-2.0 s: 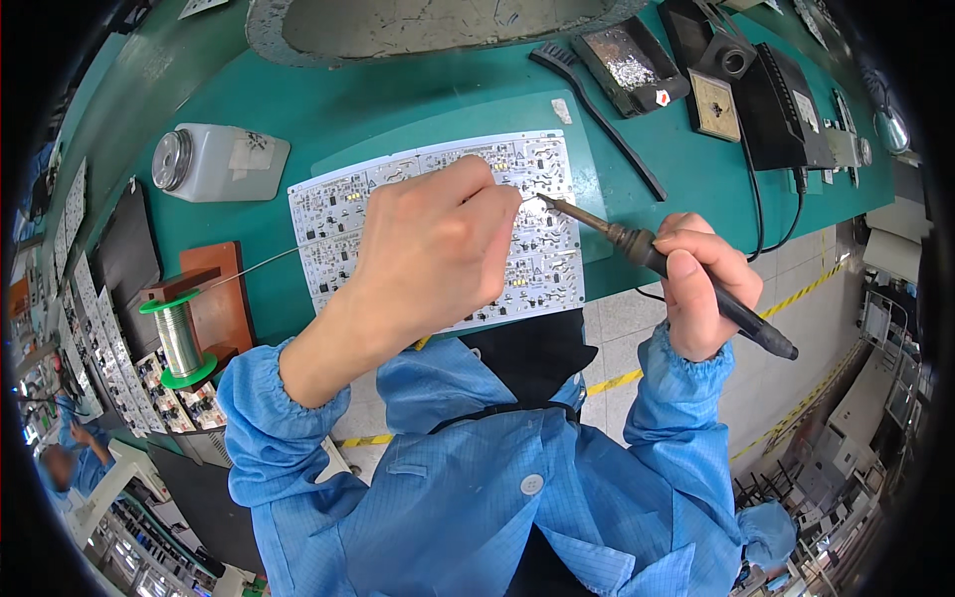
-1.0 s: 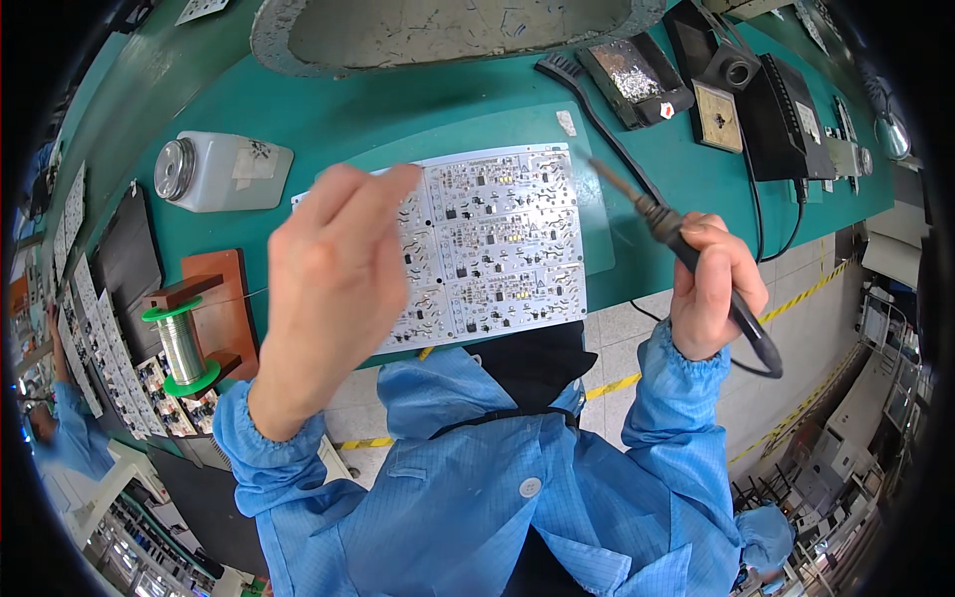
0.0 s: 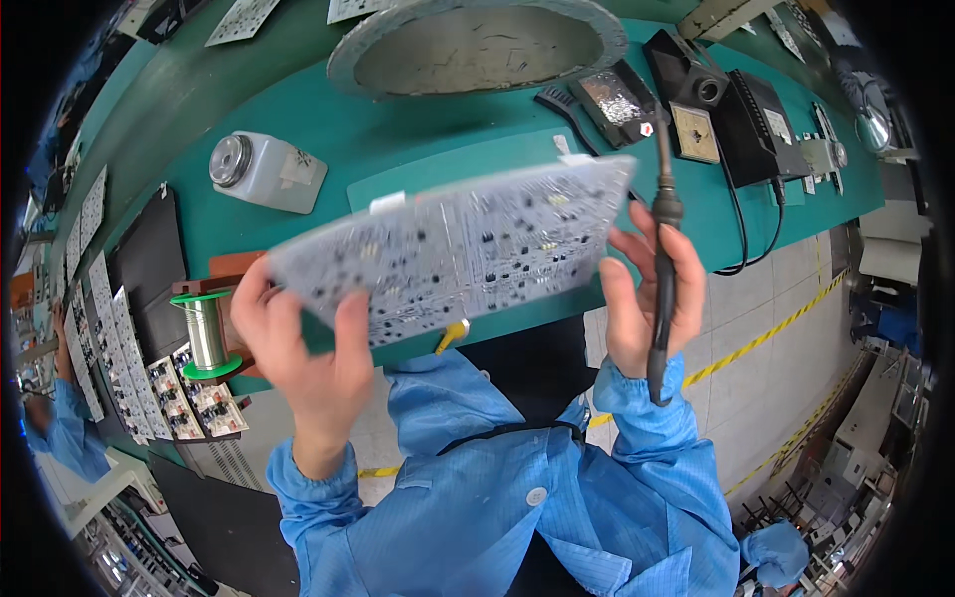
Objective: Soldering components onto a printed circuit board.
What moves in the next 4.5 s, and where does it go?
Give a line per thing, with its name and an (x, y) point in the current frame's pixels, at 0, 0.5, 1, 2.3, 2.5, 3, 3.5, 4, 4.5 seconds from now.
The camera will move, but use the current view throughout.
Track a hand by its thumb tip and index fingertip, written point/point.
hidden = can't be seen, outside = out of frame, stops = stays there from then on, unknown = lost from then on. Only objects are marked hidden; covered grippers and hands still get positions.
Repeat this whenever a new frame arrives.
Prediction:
soldering iron: (666, 231) (693, 279) (668, 289) (678, 266) (699, 262) (645, 228) (651, 233) (649, 229) (687, 253)
white printed circuit board panel: (460, 251) (503, 344) (496, 356) (518, 347) (229, 335) (102, 130) (114, 124) (114, 124) hidden
white printed circuit board panel: (243, 18) (243, 18) (243, 18) (243, 18) (243, 18) (243, 18) outside (150, 5) (194, 267)
left hand: (349, 297)/(311, 274) (356, 367)/(298, 352) (395, 330)/(346, 282) (407, 382)/(381, 346) (122, 431)/(96, 394) (81, 149)/(72, 171) (239, 51)/(241, 65) (133, 60)/(147, 54) (95, 482)/(83, 405)
right hand: (602, 267)/(660, 220) (658, 330)/(690, 270) (604, 324)/(641, 304) (624, 314)/(660, 284) (630, 339)/(683, 284) (607, 270)/(634, 234) (619, 276)/(644, 234) (613, 268)/(641, 233) (637, 328)/(685, 269)

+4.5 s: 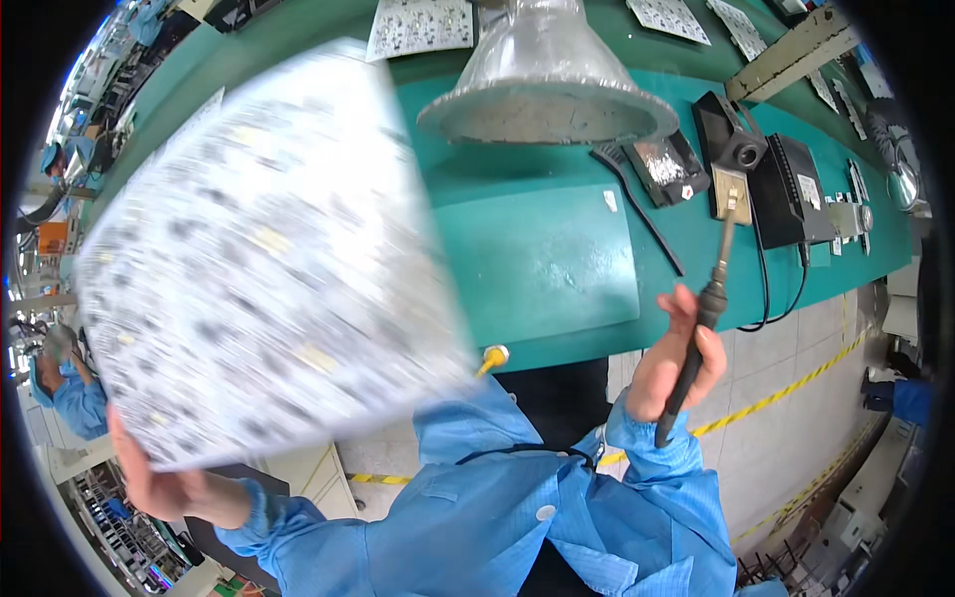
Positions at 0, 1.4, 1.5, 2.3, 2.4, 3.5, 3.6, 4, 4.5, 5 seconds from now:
soldering iron: (707, 313) (605, 326) (567, 350) (515, 380) (516, 377) (532, 329) (544, 324) (721, 261) (710, 249) (649, 297)
white printed circuit board panel: (269, 269) (521, 271) (521, 271) (521, 271) (521, 271) (521, 271) (521, 271) (521, 271) (521, 271) (501, 281)
solder wire strand: hidden (327, 356) (331, 358) (335, 360) (336, 360) (327, 336) (327, 335) (326, 338) (335, 349) (387, 304)
left hand: (121, 441)/(122, 369) (423, 343)/(418, 341) (434, 345)/(425, 345) (439, 346)/(431, 348) (439, 345)/(431, 347) (435, 309)/(424, 306) (433, 307)/(423, 304) (417, 311)/(409, 307) (416, 320)/(412, 315) (377, 317)/(383, 310)
right hand: (655, 376)/(704, 327) (608, 399)/(610, 332) (565, 402)/(573, 360) (507, 407)/(518, 393) unknown

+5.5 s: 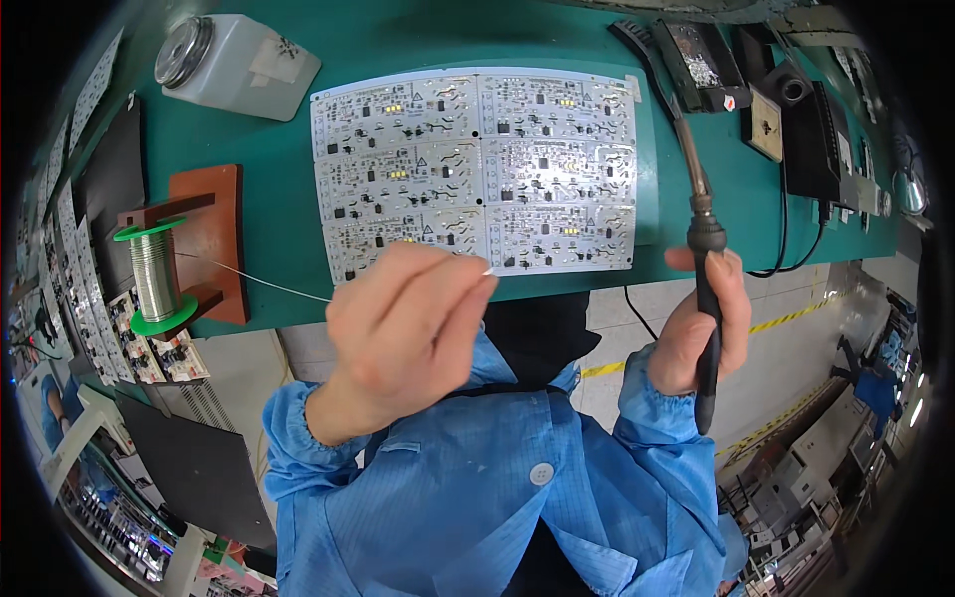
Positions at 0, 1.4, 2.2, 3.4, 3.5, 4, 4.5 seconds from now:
soldering iron: (706, 254) (707, 202) (694, 205) (731, 260) (730, 264) (747, 252) (748, 255)
white printed circuit board panel: (479, 173) (479, 173) (484, 173) (527, 317) (530, 313) (586, 296) (568, 299)
solder wire strand: (310, 296) (273, 172) (285, 173) stops
left hand: (466, 275)/(472, 264) (264, 208)/(265, 186) (344, 222)/(311, 191) (338, 287)/(264, 251) (355, 295)/(275, 263) (424, 287)/(373, 263) (379, 257)/(324, 214)
right hand: (688, 326)/(714, 246) (686, 235)/(709, 184) (615, 218)/(673, 176) (636, 280)/(706, 273) (646, 280)/(705, 271) (696, 276)/(732, 245) (687, 288)/(731, 244)

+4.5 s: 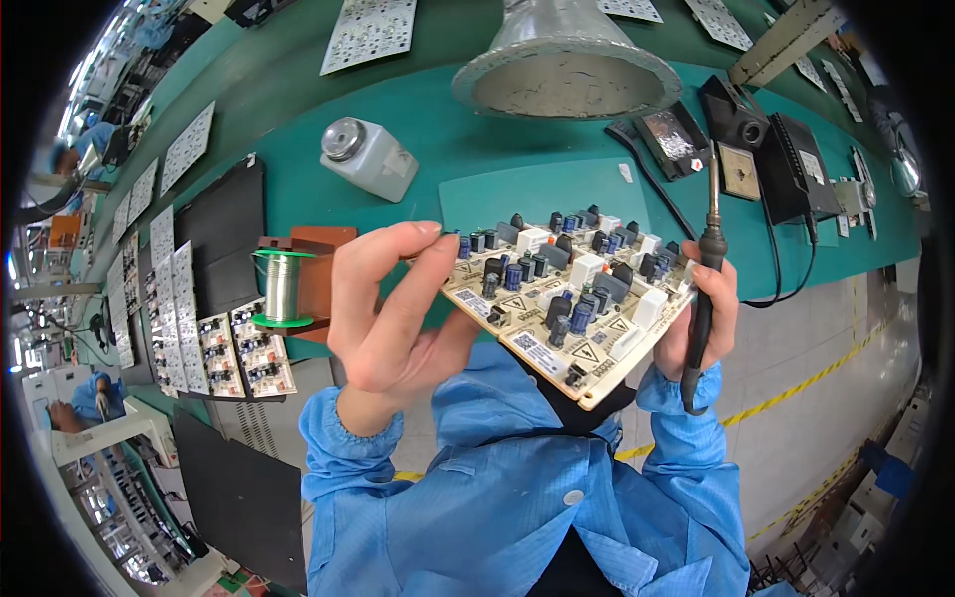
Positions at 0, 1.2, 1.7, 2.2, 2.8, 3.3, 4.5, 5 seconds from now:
soldering iron: (710, 266) (681, 251) (667, 243) (627, 217) (627, 215) (628, 212) (631, 217) (634, 220)
white printed circuit board panel: (575, 296) (555, 258) (538, 262) stops
solder wire strand: (406, 232) (406, 232) (343, 307) (388, 257) (392, 257) (394, 257) (403, 252) (407, 249)
left hand: (467, 280)/(451, 238) (487, 254)/(452, 249) (423, 260)/(421, 246) (509, 223)/(509, 225) (516, 219)/(517, 213) (516, 214)/(517, 208) (522, 214)/(520, 215) (524, 220)/(530, 209)
right hand: (669, 300)/(697, 263) (645, 280)/(671, 246) (663, 290)/(664, 239) (631, 235)/(628, 213) (640, 230)/(628, 209) (640, 227)/(628, 206) (644, 231)/(630, 210) (648, 233)/(632, 214)

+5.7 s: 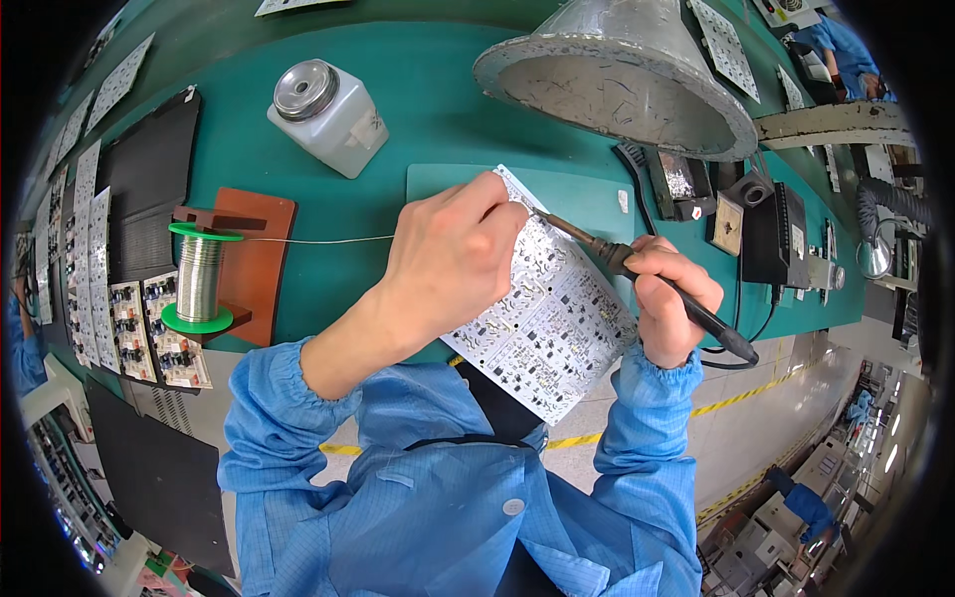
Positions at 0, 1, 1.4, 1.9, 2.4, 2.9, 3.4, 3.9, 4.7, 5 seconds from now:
soldering iron: (631, 266) (628, 274) (632, 282) (618, 275) (642, 305) (633, 299) (628, 292) (623, 294) (621, 288) (619, 285)
solder wire strand: (361, 239) (364, 233) (287, 262) stops
left hand: (506, 230)/(515, 220) (513, 225)/(519, 222) (486, 187)/(475, 179) (527, 224)/(536, 211) (532, 218)/(545, 210) stops
right hand: (647, 288)/(631, 260) (637, 298)/(631, 270) (633, 311)/(639, 271) (580, 304)/(615, 270) (646, 335)/(649, 302) (632, 325)/(632, 295) (629, 320)/(629, 290) (622, 324)/(624, 293) (615, 314)/(621, 292) (613, 311)/(619, 289)

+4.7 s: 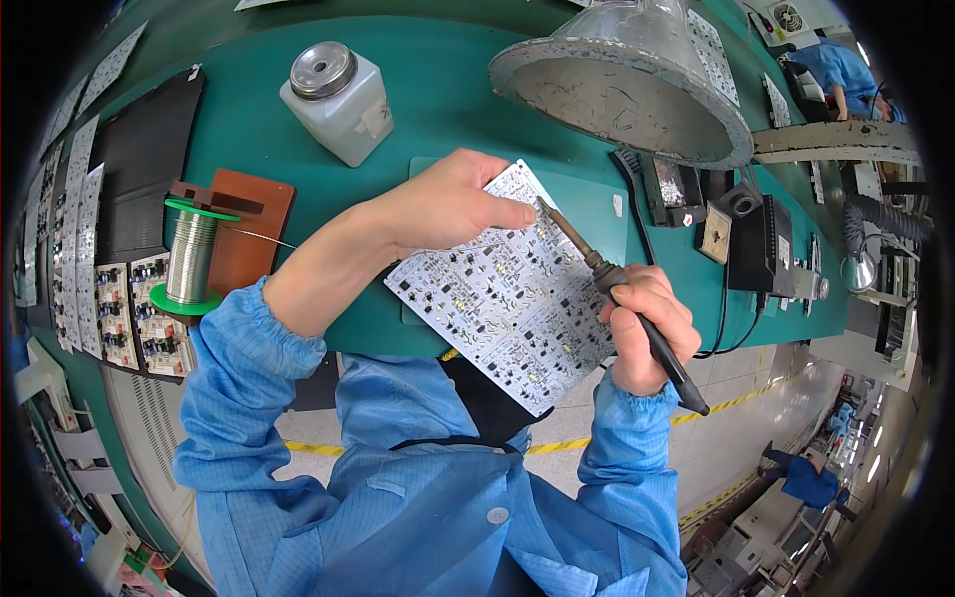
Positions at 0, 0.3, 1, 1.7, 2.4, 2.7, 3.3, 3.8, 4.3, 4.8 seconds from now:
soldering iron: (616, 288) (615, 284) (646, 308) (672, 340) (670, 339) (673, 340) (688, 265) (705, 298) (739, 330) (757, 404)
white printed circuit board panel: (510, 288) (509, 288) (517, 294) (528, 303) (528, 301) (529, 302) (547, 324) (597, 309) (597, 341) (590, 365)
left hand: (533, 218)/(544, 212) (533, 218)/(543, 212) (551, 230)/(564, 222) (573, 241)/(577, 232) (573, 240)/(577, 231) (574, 241)/(578, 232) (543, 264)/(547, 237) (579, 382)/(623, 373) (540, 384)/(593, 358) (488, 373)/(519, 342)
right hand: (610, 313)/(616, 291) (608, 310)/(615, 288) (647, 344)/(648, 313) (668, 375)/(672, 345) (671, 374)/(673, 343) (673, 377)/(675, 346) (687, 265)/(691, 240) (629, 314)/(700, 286) (670, 327)/(719, 333) (707, 420)/(756, 398)

